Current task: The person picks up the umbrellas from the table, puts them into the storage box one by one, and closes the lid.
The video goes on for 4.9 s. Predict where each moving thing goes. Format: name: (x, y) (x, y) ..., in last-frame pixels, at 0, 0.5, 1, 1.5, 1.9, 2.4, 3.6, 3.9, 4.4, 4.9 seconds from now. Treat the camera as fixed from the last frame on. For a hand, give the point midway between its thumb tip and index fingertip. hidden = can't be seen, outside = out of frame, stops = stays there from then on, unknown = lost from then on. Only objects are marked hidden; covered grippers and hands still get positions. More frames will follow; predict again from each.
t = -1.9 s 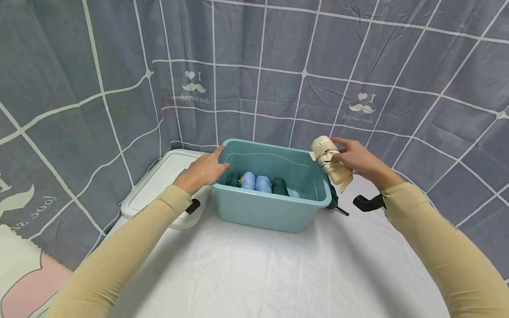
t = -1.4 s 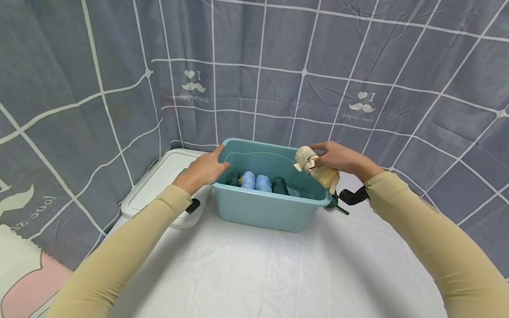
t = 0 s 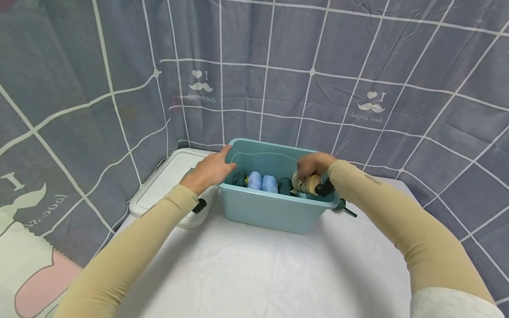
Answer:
right hand: (302, 178) (301, 188) (297, 189) (296, 180) (296, 172) (305, 163) (335, 157) (338, 161) (339, 167) (337, 172)

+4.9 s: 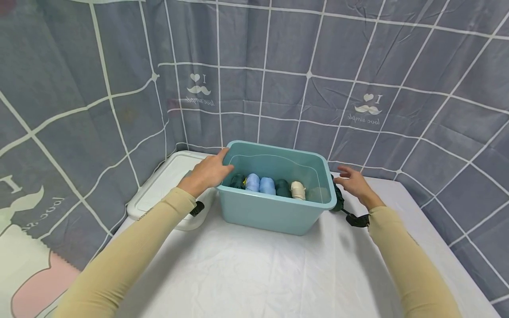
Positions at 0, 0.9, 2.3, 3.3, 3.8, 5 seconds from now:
dark green folded umbrella: (338, 196) (337, 196) (338, 195) (340, 185) (342, 178) (337, 163)
right hand: (334, 173) (329, 179) (327, 182) (336, 176) (341, 168) (335, 151)

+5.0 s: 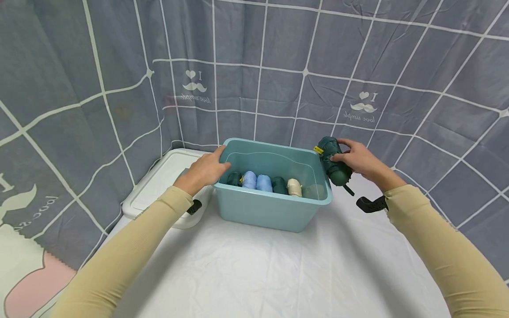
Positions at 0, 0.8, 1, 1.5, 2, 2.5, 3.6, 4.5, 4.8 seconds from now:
dark green folded umbrella: (334, 161) (312, 164) (305, 165) (296, 171) (291, 176) (289, 181) stops
right hand: (332, 148) (306, 151) (300, 153) (290, 159) (284, 165) (280, 175) (285, 171) (300, 161) (309, 162)

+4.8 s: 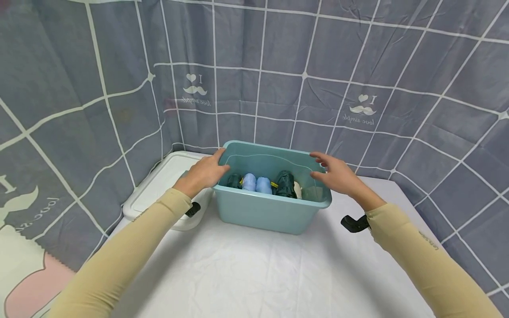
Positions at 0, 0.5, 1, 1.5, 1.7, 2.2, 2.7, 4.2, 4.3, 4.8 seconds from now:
left hand: (223, 155) (223, 155) (223, 156) (223, 156) (224, 156) (218, 151) (199, 154) (177, 178) (177, 179) (175, 184)
right hand: (308, 164) (312, 168) (313, 171) stops

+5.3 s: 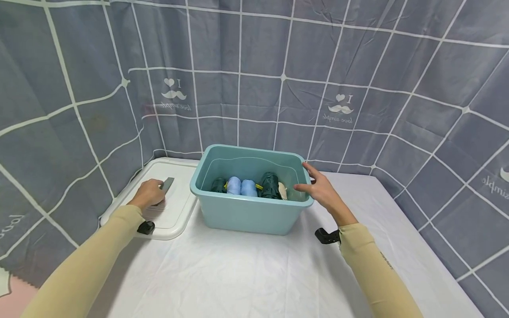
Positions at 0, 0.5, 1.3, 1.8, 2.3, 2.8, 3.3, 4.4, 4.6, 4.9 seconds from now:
white box lid with gray handle: (157, 195) (157, 194) (153, 171) (155, 158) (162, 150) (174, 143) (194, 145) (230, 164) (235, 166) (241, 166)
left hand: (157, 189) (156, 187) (150, 165) (148, 152) (156, 144) (169, 136) (189, 138) (220, 158) (225, 160) (230, 161)

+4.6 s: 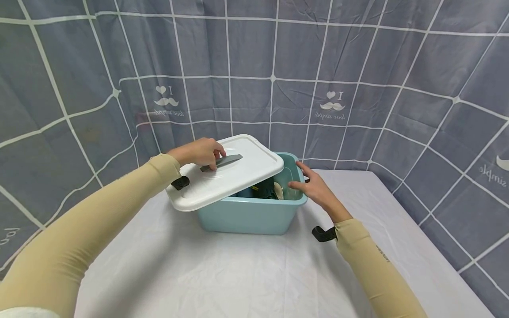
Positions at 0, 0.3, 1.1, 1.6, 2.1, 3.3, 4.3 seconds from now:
white box lid with gray handle: (223, 168) (229, 168) (234, 168) (237, 168) (237, 168) (245, 170) (246, 173)
left hand: (216, 163) (221, 163) (227, 162) (229, 166) (201, 166) (207, 169) (207, 169)

